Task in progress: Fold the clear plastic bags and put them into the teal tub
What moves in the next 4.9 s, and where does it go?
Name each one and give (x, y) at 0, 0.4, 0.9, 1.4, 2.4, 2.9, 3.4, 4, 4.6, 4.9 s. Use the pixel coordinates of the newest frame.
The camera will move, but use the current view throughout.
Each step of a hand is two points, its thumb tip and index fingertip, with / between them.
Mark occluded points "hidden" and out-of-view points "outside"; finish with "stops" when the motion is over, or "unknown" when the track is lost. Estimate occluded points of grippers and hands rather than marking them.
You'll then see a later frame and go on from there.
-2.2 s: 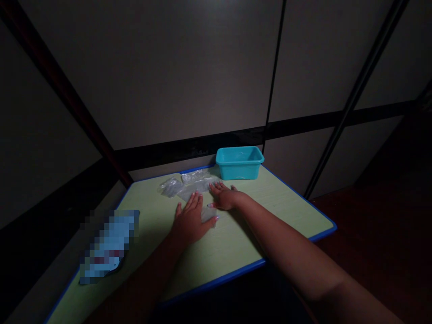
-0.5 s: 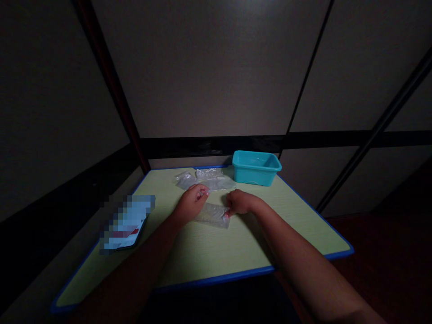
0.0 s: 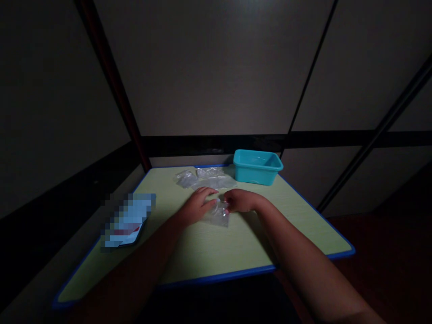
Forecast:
teal plastic tub: (257, 167) (257, 167) (257, 167) (257, 167) (257, 167) (255, 163) (265, 192) (267, 198) stops
folded clear plastic bag: (217, 212) (219, 210) (218, 206) (217, 206) (228, 176) (244, 182) (267, 230) (278, 173) (259, 179) (256, 180)
left hand: (215, 200)/(219, 194) (220, 199)/(219, 204) (218, 200)/(217, 201) (218, 197)/(215, 201) (206, 182)/(210, 191) (205, 182)/(209, 192) (203, 181)/(208, 189) (205, 182)/(209, 188) (206, 182)/(209, 189) (222, 187)/(218, 174)
right hand: (227, 213)/(227, 209) (223, 205)/(225, 200) (221, 186)/(225, 191) (220, 185)/(223, 190) (244, 160)/(244, 163) (251, 166)/(254, 171) (278, 204)/(279, 212) (291, 144)/(293, 149) (260, 156)/(263, 159) (255, 157)/(257, 161)

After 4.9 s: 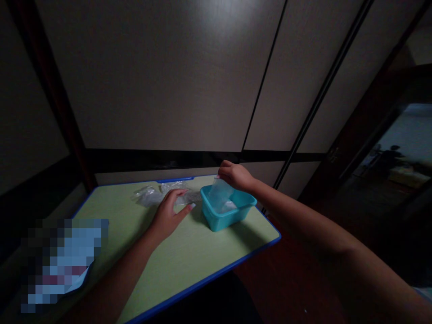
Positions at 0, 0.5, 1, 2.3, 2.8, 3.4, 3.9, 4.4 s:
folded clear plastic bag: (219, 194) (227, 194) (233, 186) (222, 207) (223, 208) (217, 211) (217, 212) (225, 211)
left hand: (191, 203)/(186, 192) (236, 187)/(236, 180) (238, 186)/(237, 187) (222, 205)/(216, 200) (224, 201)/(218, 204) (223, 207)/(217, 208) (220, 201)/(221, 198) (227, 209)/(220, 214)
right hand: (218, 176)/(220, 178) (230, 173)/(228, 174) (240, 169)/(238, 173) (233, 200)/(223, 191) (235, 200)/(227, 192) (237, 212)/(229, 215) (233, 216)/(228, 218) (234, 216)/(224, 219)

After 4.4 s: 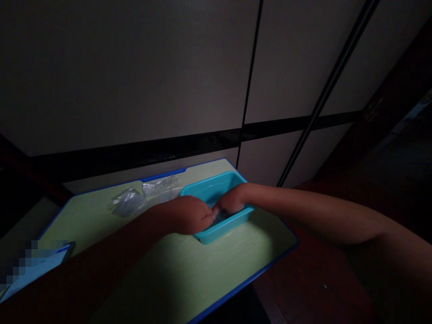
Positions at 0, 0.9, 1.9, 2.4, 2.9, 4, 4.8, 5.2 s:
folded clear plastic bag: (218, 216) (220, 216) (216, 215) (214, 217) (221, 220) (216, 220) (223, 208) (223, 208)
left hand: (216, 218)/(210, 223) (213, 224)/(218, 219) (202, 222)/(214, 231) (206, 217)/(211, 213) unknown
right hand: (232, 219)/(218, 225) (234, 214)/(219, 217) (237, 217)/(223, 232) (241, 211)/(225, 228) (233, 210)/(224, 218) (209, 212)/(210, 205) (217, 204)/(211, 196) (233, 224)/(229, 219)

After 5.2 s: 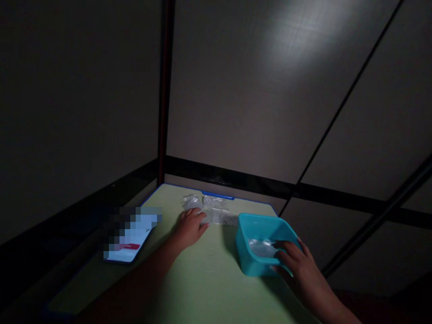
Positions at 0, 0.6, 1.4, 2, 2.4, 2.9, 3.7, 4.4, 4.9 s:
teal plastic tub: (265, 245) (269, 212) (264, 211) stops
large clear plastic bag: (219, 218) (219, 218) (212, 214) (213, 224) (207, 232) (209, 237) (210, 237) (219, 235) (223, 227)
small clear plastic bag: (192, 202) (192, 202) (192, 202) (192, 202) (192, 202) (190, 204) (201, 200) (191, 205) (191, 205)
left hand: (208, 222)/(208, 216) (208, 233)/(211, 216) (209, 237)/(207, 218) (206, 232)/(205, 224) (199, 222)/(197, 213) (197, 218)/(195, 215) (205, 217)/(210, 200) (212, 234)/(210, 240) (213, 237)/(210, 240)
right hand: (276, 267)/(272, 259) (273, 219)/(272, 218) (222, 217)/(224, 202) unknown

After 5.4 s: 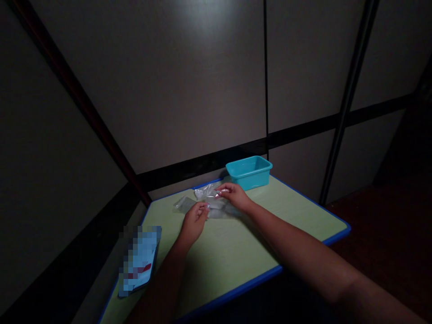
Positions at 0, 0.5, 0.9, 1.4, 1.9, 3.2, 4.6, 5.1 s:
large clear plastic bag: (218, 204) (226, 219) (224, 221) (223, 223) (204, 212) (203, 218) (211, 219) (217, 214)
left hand: (209, 208)/(209, 206) (212, 209)/(211, 210) (217, 211)/(214, 214) (214, 209)/(212, 218) (183, 197)/(186, 202) (201, 204)/(196, 207) (202, 203)/(203, 208) (198, 202)/(195, 200)
right hand: (217, 193)/(216, 191) (216, 192)/(216, 195) (212, 198)/(209, 200) (212, 200)/(208, 200) (213, 203)/(215, 206) (210, 208)/(212, 207) (213, 197)/(217, 198) (216, 190)/(221, 192)

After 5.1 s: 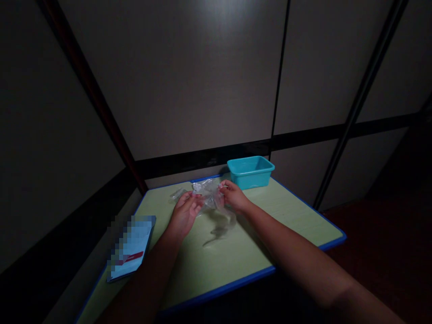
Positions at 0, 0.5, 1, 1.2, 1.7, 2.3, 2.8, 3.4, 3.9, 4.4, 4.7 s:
large clear plastic bag: (215, 209) (218, 211) (215, 213) (216, 217) (218, 216) (205, 205) (202, 211) (200, 209) (204, 211) (199, 205) (185, 196)
left hand: (197, 195)/(194, 193) (209, 202)/(207, 203) (187, 190)/(190, 195) (202, 197)/(204, 195) (207, 209)/(209, 204) (191, 195)/(192, 197) (196, 193)/(199, 198) (187, 193)/(193, 195) (186, 191)/(193, 188) (174, 191)/(182, 186) (157, 187)/(164, 179)
right hand: (216, 186)/(221, 188) (217, 185)/(220, 188) (219, 184)/(222, 189) (222, 180)/(225, 186) (226, 177)/(227, 185) (221, 184)/(221, 185) (212, 203)/(217, 201) (214, 199)/(214, 196) (213, 206)/(210, 203) (215, 207)/(219, 201) (214, 197)/(216, 197)

